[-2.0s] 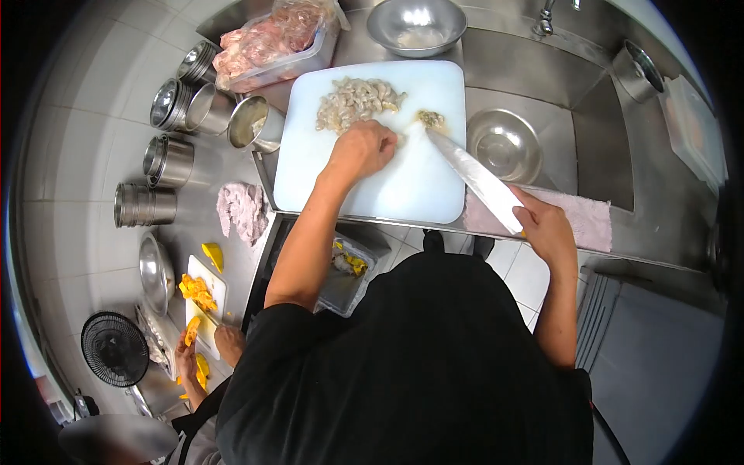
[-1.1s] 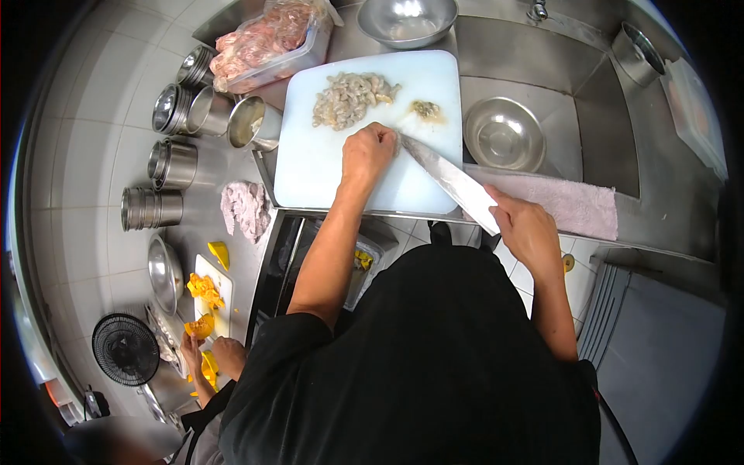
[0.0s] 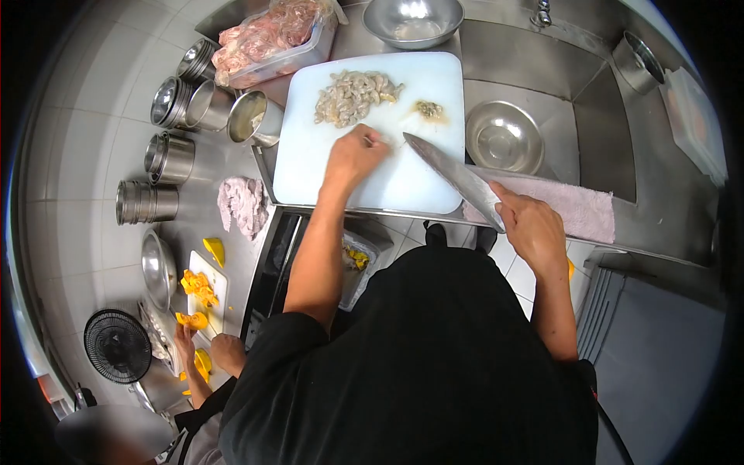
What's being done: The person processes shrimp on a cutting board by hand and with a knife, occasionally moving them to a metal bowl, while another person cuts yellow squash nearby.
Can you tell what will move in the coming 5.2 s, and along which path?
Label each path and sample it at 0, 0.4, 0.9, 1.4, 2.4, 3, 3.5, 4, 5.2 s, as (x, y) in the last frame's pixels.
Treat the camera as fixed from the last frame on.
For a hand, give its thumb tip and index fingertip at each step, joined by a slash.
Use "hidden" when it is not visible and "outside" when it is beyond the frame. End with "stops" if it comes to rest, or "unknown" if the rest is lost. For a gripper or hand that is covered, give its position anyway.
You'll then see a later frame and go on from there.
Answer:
large knife with orange handle: (471, 187) (474, 173) (480, 143) (472, 155) (469, 173) (467, 173) (463, 158) (461, 156) (487, 172)
raw peeled shrimp: (374, 141) (242, 110) hidden hidden hidden hidden hidden hidden hidden
raw peeled shrimp: hidden hidden hidden hidden (370, 127) (387, 144) (386, 149) stops
left hand: (376, 141)/(371, 138) (237, 108)/(233, 109) (244, 111)/(240, 110) (365, 100)/(369, 91) (366, 126)/(369, 116) (384, 146)/(380, 139) (382, 146)/(377, 148) (383, 143)/(378, 147) (384, 149)/(384, 137)
right hand: (503, 207)/(495, 186) (512, 195)/(502, 173) (519, 169)/(507, 146) (510, 180)/(499, 156) (498, 209)/(499, 183) (495, 191)/(493, 166) (490, 169)/(481, 147) (486, 160)/(472, 141) (516, 179)/(501, 157)

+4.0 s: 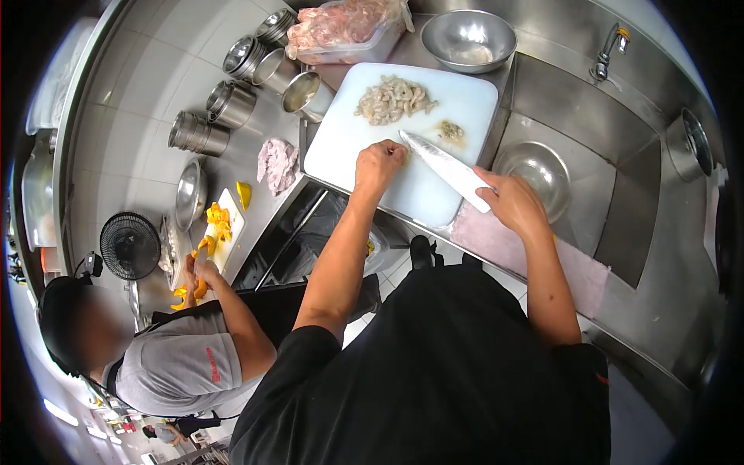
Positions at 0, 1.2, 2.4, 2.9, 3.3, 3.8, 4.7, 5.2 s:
large knife with orange handle: (462, 180) (475, 200) (448, 201) (468, 212) (471, 197) (461, 179) (459, 202) (464, 202)
left hand: (401, 149)/(399, 151) (401, 154)/(406, 144) (370, 84)/(372, 74) (415, 111)/(414, 107) (402, 131)/(401, 127) (410, 136)/(406, 133) (410, 139)/(406, 139) (409, 139)/(405, 140)
right hand: (482, 190)/(478, 169) (500, 216)/(496, 191) (478, 229)/(476, 207) (496, 235)/(495, 212) (492, 214)/(496, 191) (480, 194)/(481, 176) (480, 222)/(480, 200) (485, 222)/(485, 199)

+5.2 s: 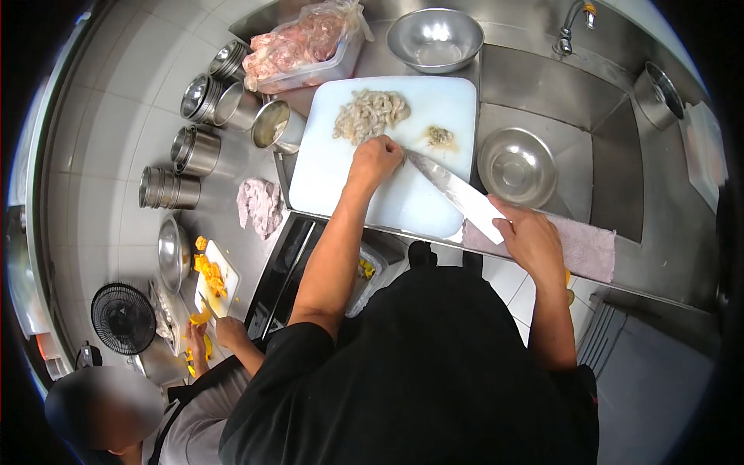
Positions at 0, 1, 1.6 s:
large knife with orange handle: (473, 206) (471, 209) (470, 185)
raw peeled shrimp: (401, 158) (310, 120) hidden
left hand: (398, 152)/(393, 155) (305, 123)/(306, 116) (329, 106)/(332, 94)
right hand: (500, 221)/(493, 199) (500, 224)/(494, 201) (502, 204)/(493, 184)

